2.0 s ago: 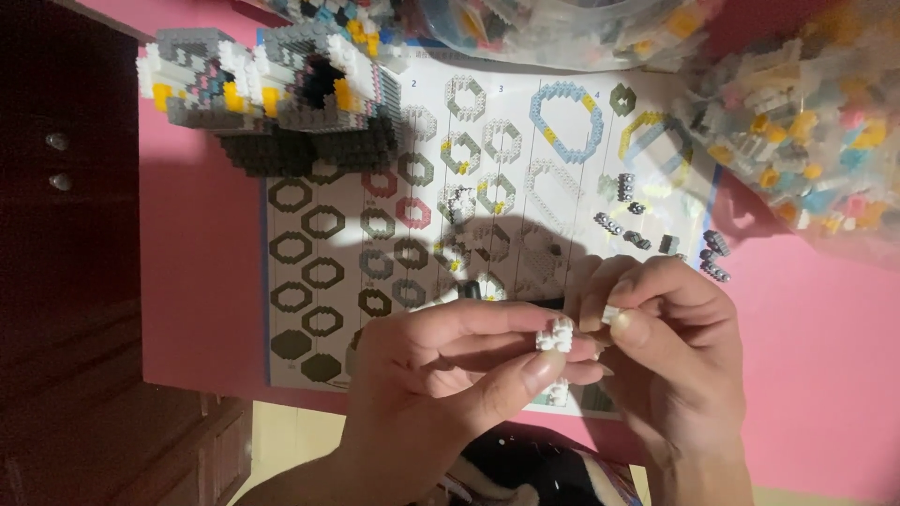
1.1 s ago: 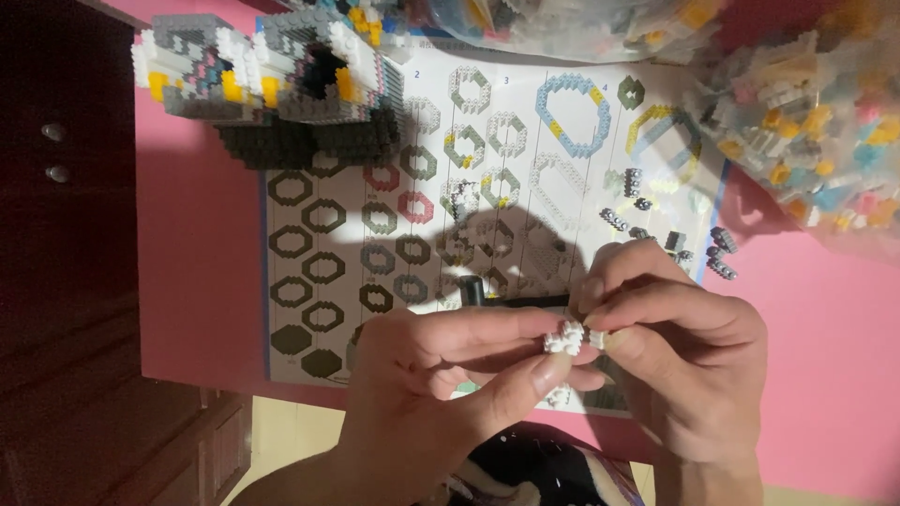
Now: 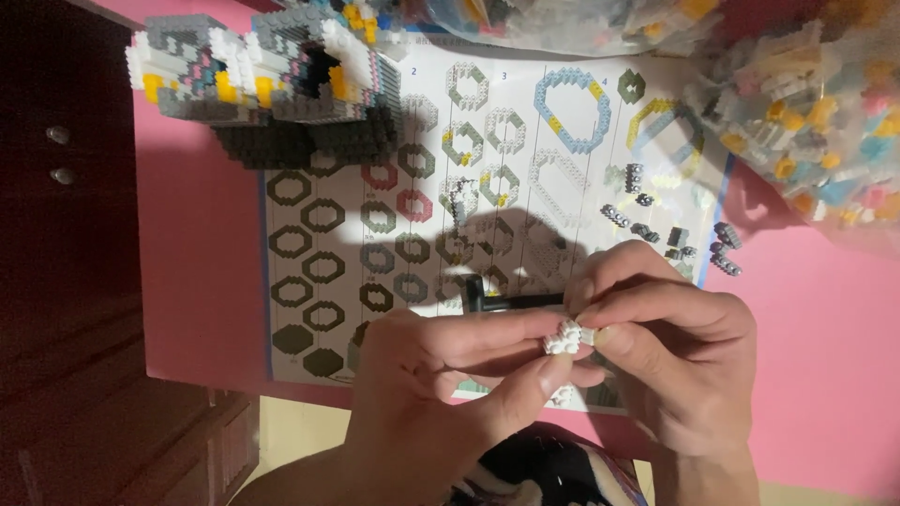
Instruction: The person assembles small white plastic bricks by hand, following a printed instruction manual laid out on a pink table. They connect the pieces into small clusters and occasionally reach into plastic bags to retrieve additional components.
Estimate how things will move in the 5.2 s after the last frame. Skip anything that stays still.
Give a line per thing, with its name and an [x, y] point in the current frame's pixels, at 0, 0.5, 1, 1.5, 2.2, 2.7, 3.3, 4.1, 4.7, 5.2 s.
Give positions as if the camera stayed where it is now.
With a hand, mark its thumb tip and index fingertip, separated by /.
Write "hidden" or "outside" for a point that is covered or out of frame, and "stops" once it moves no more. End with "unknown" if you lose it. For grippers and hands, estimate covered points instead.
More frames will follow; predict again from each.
white and grey brick assembly: [562, 344] [565, 340] [565, 341] [559, 336] [540, 328] [544, 326] [539, 327] [530, 326] [527, 321] [524, 319]
small white brick: [586, 336] [587, 332] [587, 333] [580, 329] [561, 320] [565, 317] [560, 319] [551, 318] [547, 312] [546, 310]
left hand: [565, 371]/[571, 320] [566, 368]/[574, 319] [567, 368]/[580, 321] [565, 356]/[577, 321] [542, 347]/[556, 321] [542, 343]/[559, 311] [536, 344]/[549, 306] [532, 340]/[554, 313] [526, 335]/[534, 296] [530, 338]/[533, 297]
right hand: [600, 329]/[587, 322] [608, 324]/[591, 313] [601, 327]/[587, 318] [588, 320]/[581, 317] [567, 312]/[564, 309] [572, 314]/[567, 304] [569, 316]/[566, 304] [560, 315]/[552, 308] [558, 305]/[554, 305] [552, 307]/[551, 295]

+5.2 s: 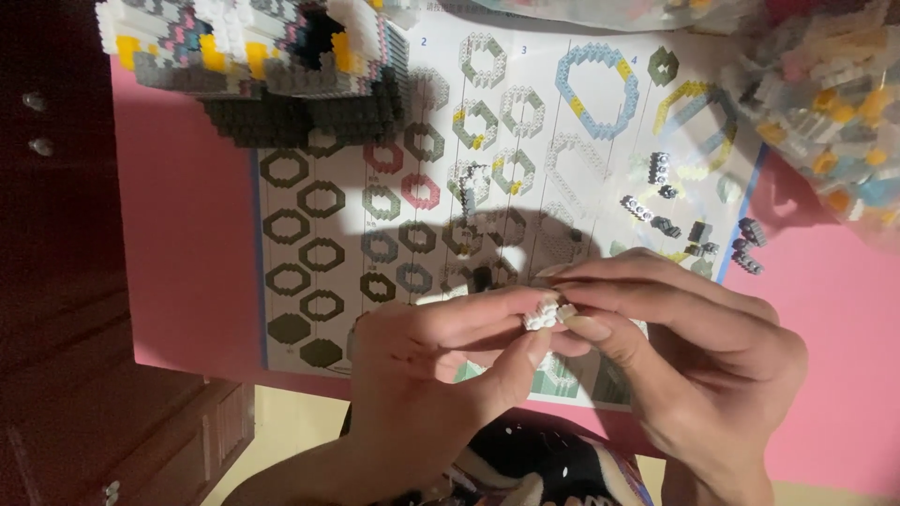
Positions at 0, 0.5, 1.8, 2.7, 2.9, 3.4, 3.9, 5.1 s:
white and grey brick assembly: [541, 320] [547, 330] [547, 337] [547, 336] [545, 337] [547, 339] [547, 337] [560, 336]
small white brick: [567, 312] [575, 324] [567, 332] [566, 331] [565, 332] [571, 334] [568, 332] [583, 330]
left hand: [549, 343]/[550, 297] [546, 352]/[548, 305] [534, 354]/[560, 310] [531, 355]/[560, 316] [531, 355]/[558, 322] [533, 360]/[562, 319] [540, 354]/[562, 326] [550, 352]/[570, 319]
right hand: [573, 309]/[572, 296] [581, 324]/[581, 316] [576, 340]/[568, 331] [569, 333]/[567, 324] [571, 334]/[565, 326] [576, 341]/[576, 326] [569, 333]/[564, 326] [592, 333]/[586, 320]

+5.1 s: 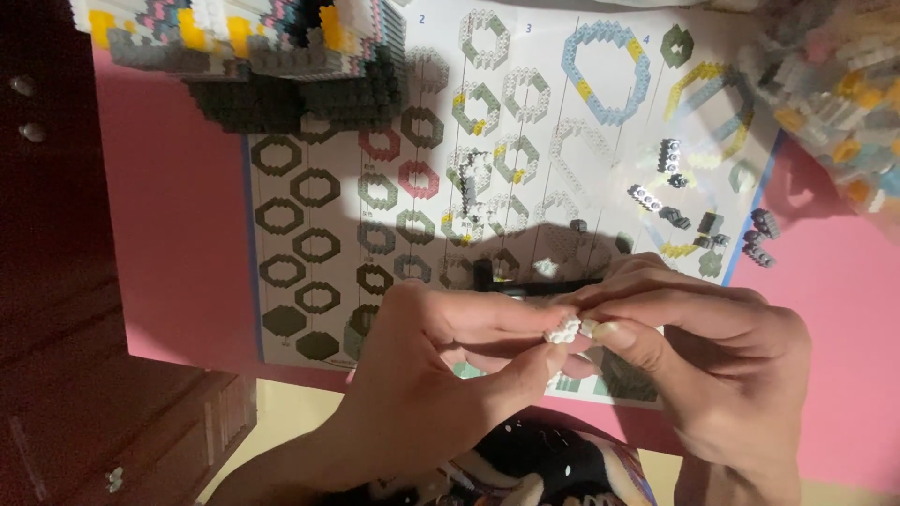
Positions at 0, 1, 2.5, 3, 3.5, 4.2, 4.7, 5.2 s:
white and grey brick assembly: [564, 335] [570, 336] [559, 342] [558, 332] [551, 318] [529, 354] [376, 223] [391, 214]
small white brick: [588, 327] [591, 329] [580, 337] [576, 327] [570, 312] hidden hidden hidden
left hand: [554, 351]/[575, 316] [563, 356]/[585, 324] [551, 355]/[569, 320] [548, 338]/[573, 316] [553, 338]/[567, 301] [523, 374]/[510, 217] [354, 212]/[383, 188] [415, 246]/[414, 209]
right hand: [598, 331]/[591, 318] [597, 336]/[595, 324] [586, 341]/[578, 334] [584, 330]/[574, 318] [574, 318]/[573, 310] [536, 364]/[526, 348] [542, 219]/[540, 201] [559, 302]/[572, 295]

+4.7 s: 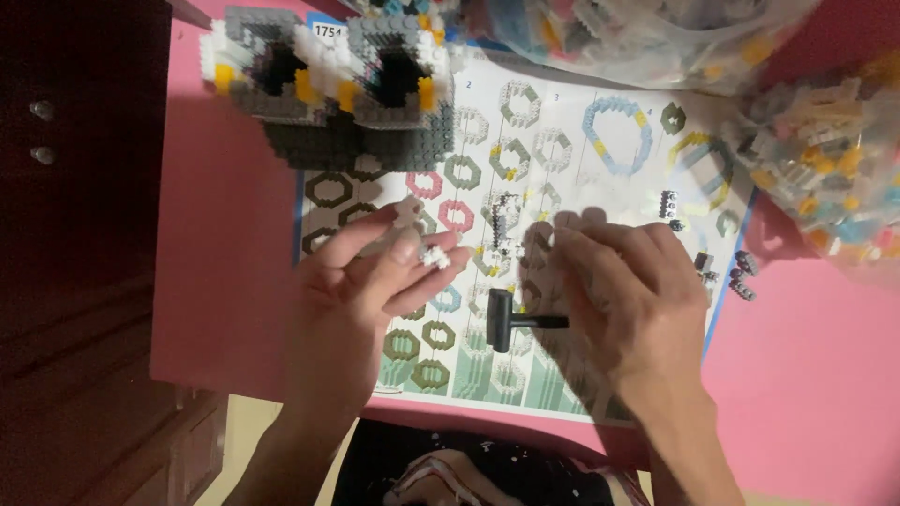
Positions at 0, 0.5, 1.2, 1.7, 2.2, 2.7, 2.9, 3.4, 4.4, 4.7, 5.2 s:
white and grey brick assembly: [426, 250] [441, 242] [477, 252] [429, 236] [425, 235] [440, 245] [436, 242] [436, 262] [445, 261] [480, 259] [606, 296]
left hand: [413, 239]/[429, 220] [466, 270]/[457, 239] [484, 245]/[492, 249] [409, 228]/[431, 224] [418, 231]/[434, 224] [434, 245]/[448, 240] [435, 245]/[438, 242] [435, 258]/[461, 249] [440, 285]/[464, 252] [473, 277]/[496, 257] [604, 312]/[603, 275]
right hand: [562, 252]/[563, 237] [577, 324]/[589, 318] [594, 402]/[601, 396] [566, 316]/[596, 304] [552, 457]/[535, 450] [579, 346]/[604, 307] [573, 50]/[590, 31] outside outside [587, 289]/[585, 322] [621, 333]/[616, 324]

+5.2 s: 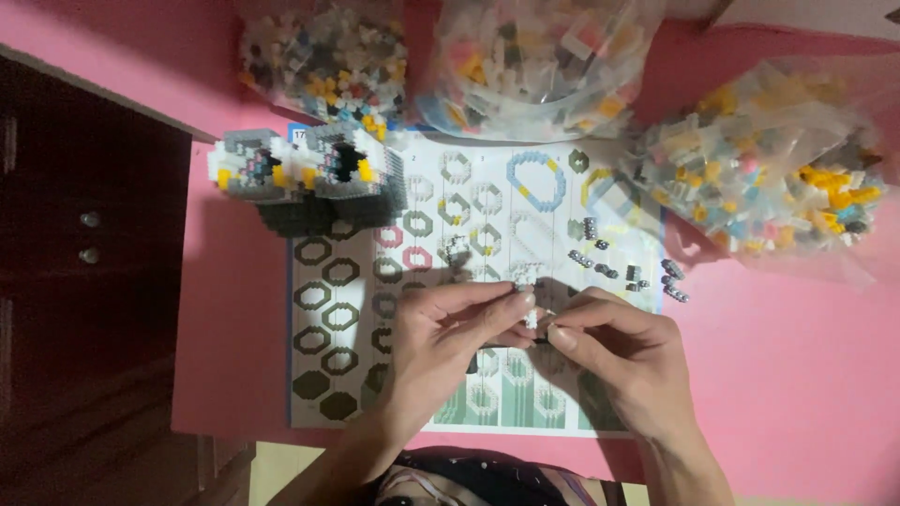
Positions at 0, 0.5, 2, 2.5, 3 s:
white and grey brick assembly: [529, 301] [515, 304] [507, 297] [498, 292] [514, 305]
small white brick: [548, 329] [535, 323] [524, 318] [522, 313] [536, 339]
left hand: [525, 313]/[527, 285] [507, 303]/[513, 287] [496, 314]/[501, 293] [485, 300]/[505, 287] [505, 322]/[512, 302]
right hand: [556, 334]/[549, 327] [547, 320]/[540, 338] [518, 329]/[529, 305] [531, 319]/[535, 304] [538, 348]/[545, 335]

